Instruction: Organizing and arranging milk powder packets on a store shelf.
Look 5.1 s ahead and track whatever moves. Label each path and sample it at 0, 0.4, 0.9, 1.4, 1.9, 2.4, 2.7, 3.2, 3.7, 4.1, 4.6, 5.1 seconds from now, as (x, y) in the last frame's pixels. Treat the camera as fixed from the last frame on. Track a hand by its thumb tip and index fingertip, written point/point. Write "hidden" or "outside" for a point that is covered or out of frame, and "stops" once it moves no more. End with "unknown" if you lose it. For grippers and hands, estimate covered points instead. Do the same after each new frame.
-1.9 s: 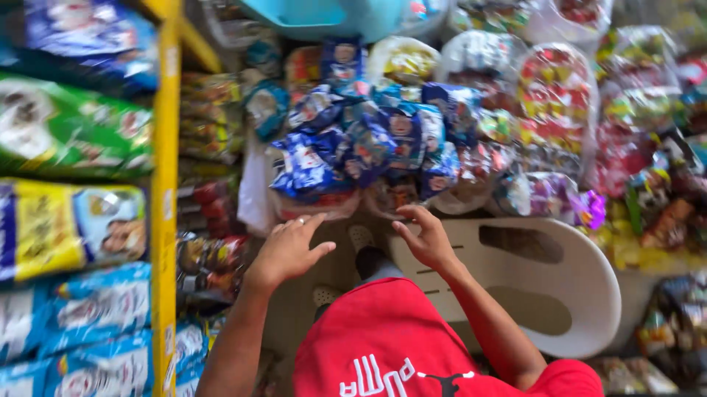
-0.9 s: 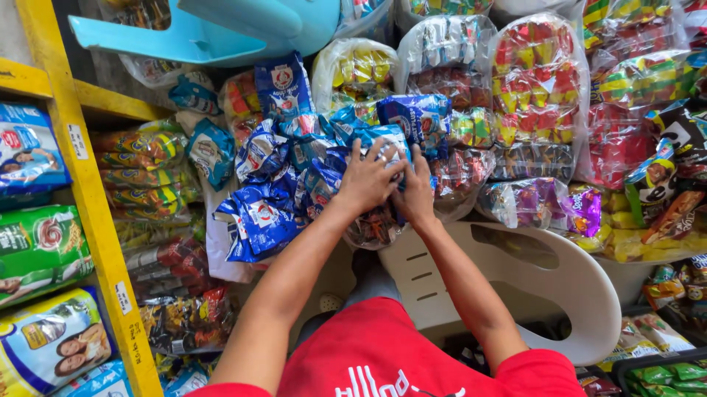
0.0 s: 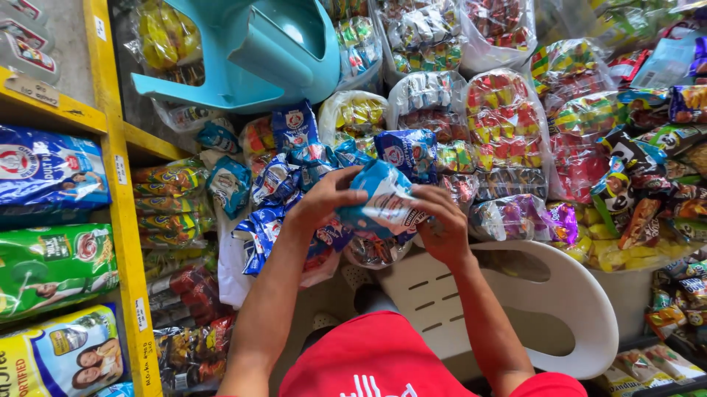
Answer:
large light blue Bear Brand milk powder packet: (381, 201) (372, 287) outside (359, 395) (375, 375) (400, 350) (387, 316) (401, 324) (408, 327) (423, 343) (412, 336) (417, 337)
left hand: (361, 196)/(367, 170) (370, 270)/(359, 218) (340, 306)/(328, 270) (315, 319)/(313, 318) (327, 322)/(332, 319) (351, 306)/(342, 259) (351, 292)/(348, 264) (362, 298)/(352, 268) (365, 300)/(360, 272) (364, 300)/(367, 274) (365, 303)/(361, 277) (362, 294)/(367, 278)
right hand: (416, 217)/(413, 201) (404, 249)/(403, 231) (419, 313)/(437, 270) (389, 301)/(396, 290) (405, 277)/(401, 273) (433, 274)/(422, 266) (425, 278)/(415, 266) (436, 282)/(427, 274) (441, 287)/(431, 281) (438, 340)/(443, 281) (440, 305)/(427, 286) (447, 304)/(436, 292)

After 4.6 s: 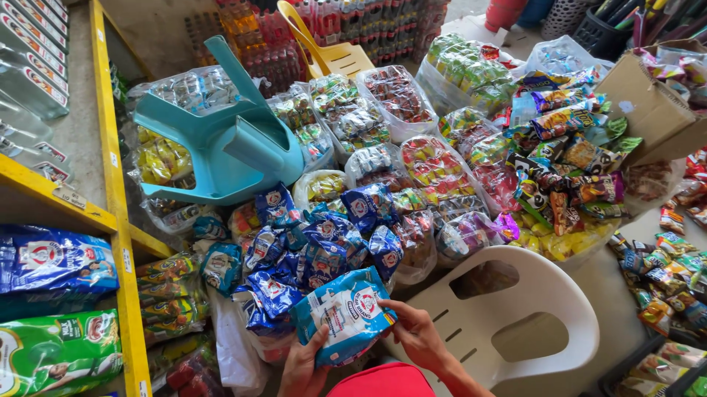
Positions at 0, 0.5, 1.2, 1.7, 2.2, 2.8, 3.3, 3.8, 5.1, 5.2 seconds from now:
large light blue Bear Brand milk powder packet: (344, 315) (349, 313) (357, 310) (358, 308) (357, 306) (372, 280) (324, 304) (303, 310) (135, 378) outside
left hand: (323, 326)/(322, 309) (321, 320)/(330, 314) (320, 331)/(329, 312) (324, 329)/(326, 326) (318, 326)/(318, 325) (311, 321)/(306, 300) (302, 312)/(304, 300) (285, 318)/(280, 313) outside outside
right hand: (394, 321)/(377, 302) (396, 314)/(383, 303) (397, 298)/(388, 292) (394, 297)/(391, 293) (391, 297)/(388, 293) (372, 314)/(364, 307) (345, 304)/(329, 300) (332, 286)/(320, 283) (200, 340)/(173, 358) (198, 349)/(173, 373)

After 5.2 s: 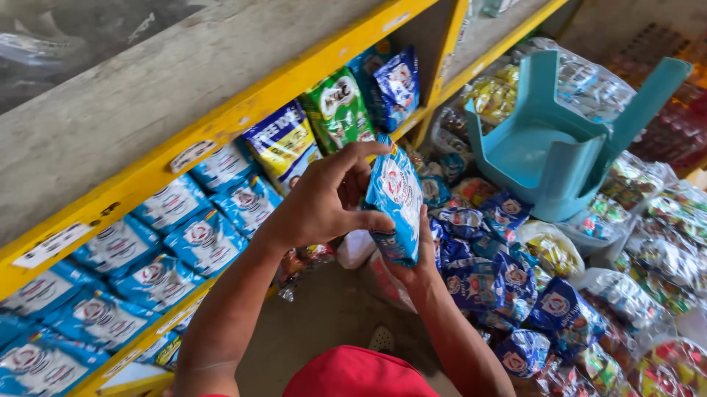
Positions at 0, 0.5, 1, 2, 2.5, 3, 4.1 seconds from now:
large light blue Bear Brand milk powder packet: (395, 202) (329, 208) (270, 235) (165, 283) (133, 375) (125, 288) outside
left hand: (390, 225)/(388, 156) (271, 198)/(284, 187) (212, 229)/(224, 221) (72, 296)/(87, 284) (2, 396)/(26, 386) outside outside
right hand: (427, 208)/(395, 198) (375, 213)/(354, 203) (315, 221)/(291, 222) (239, 297)/(242, 306) (212, 324)/(183, 304) (149, 322)/(154, 274) outside

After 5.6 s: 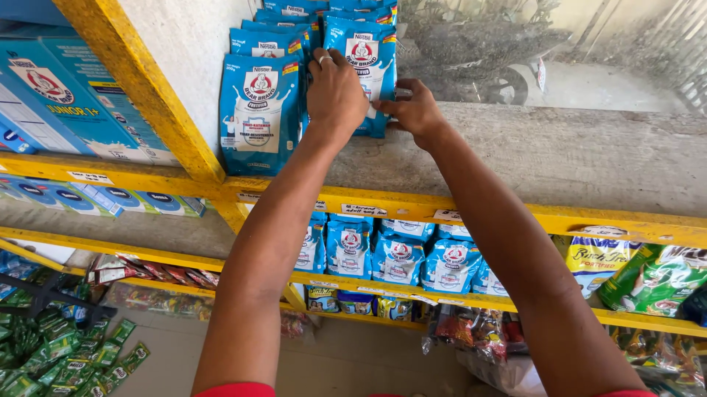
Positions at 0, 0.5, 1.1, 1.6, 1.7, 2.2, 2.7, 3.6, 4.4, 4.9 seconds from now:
left hand: (355, 91)/(325, 50) (396, 107)/(397, 49) (396, 98)/(380, 39) (393, 96)/(380, 38) (393, 104)/(378, 40) (385, 89)/(375, 41) (386, 87)/(376, 39) (389, 87)/(378, 34) (406, 87)/(397, 32) (439, 125)/(435, 77)
right hand: (376, 104)/(395, 83) (408, 59)/(384, 76) (412, 50)/(389, 75) (399, 80)/(401, 90) (403, 87)/(405, 89) (362, 147)/(396, 106) (361, 141)/(389, 112) (362, 135)/(386, 109) (404, 276)/(413, 256) outside

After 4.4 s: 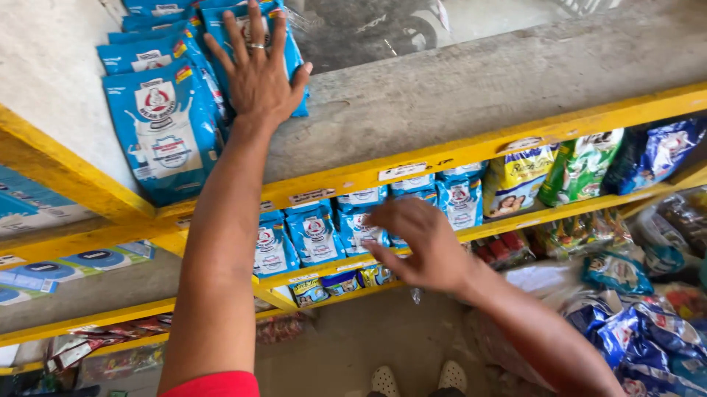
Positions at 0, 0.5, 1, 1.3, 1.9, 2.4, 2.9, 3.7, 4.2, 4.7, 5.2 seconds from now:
large light blue Bear Brand milk powder packet: (256, 57) (242, 69) hidden hidden hidden hidden hidden hidden hidden hidden hidden
small light blue Bear Brand milk powder packet: hidden hidden hidden outside outside outside outside outside outside (673, 331) (533, 356)
left hand: (309, 66)/(278, 12) (352, 93)/(330, 47) (630, 351)/(631, 338) outside outside outside outside outside outside outside/(693, 301) (565, 326)/(563, 319)
right hand: (369, 246)/(370, 225) (533, 359)/(532, 347) outside outside outside outside outside outside outside outside (589, 345)/(582, 312)

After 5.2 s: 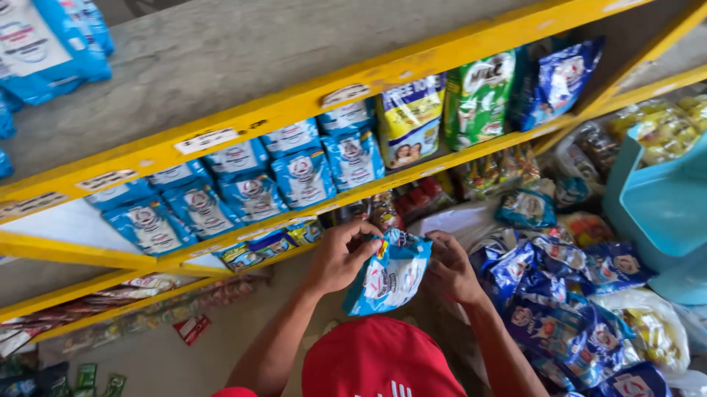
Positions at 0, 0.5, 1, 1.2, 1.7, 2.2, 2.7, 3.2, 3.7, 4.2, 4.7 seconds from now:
small light blue Bear Brand milk powder packet: (388, 273) (311, 313) (284, 312) (296, 320) (319, 345) (311, 340) (287, 344) (273, 345) (260, 332) (250, 339) (262, 336)
left hand: (377, 242)/(379, 237) (271, 288)/(274, 288) (229, 280)/(232, 276) (244, 295)/(244, 280) (294, 389)/(307, 350) (283, 364)/(296, 350) (260, 354)/(269, 342) (236, 356)/(241, 348) (215, 354)/(217, 344) (199, 372)/(201, 367) (209, 376)/(209, 368)
right hand: (433, 257)/(431, 230) (369, 300)/(363, 294) (341, 293)/(329, 293) (330, 309)/(320, 290) (357, 336)/(333, 326) (342, 359)/(330, 326) (298, 395)/(314, 332) (299, 383)/(296, 341) (315, 343)/(305, 333) (260, 377)/(267, 322) (275, 366)/(288, 314)

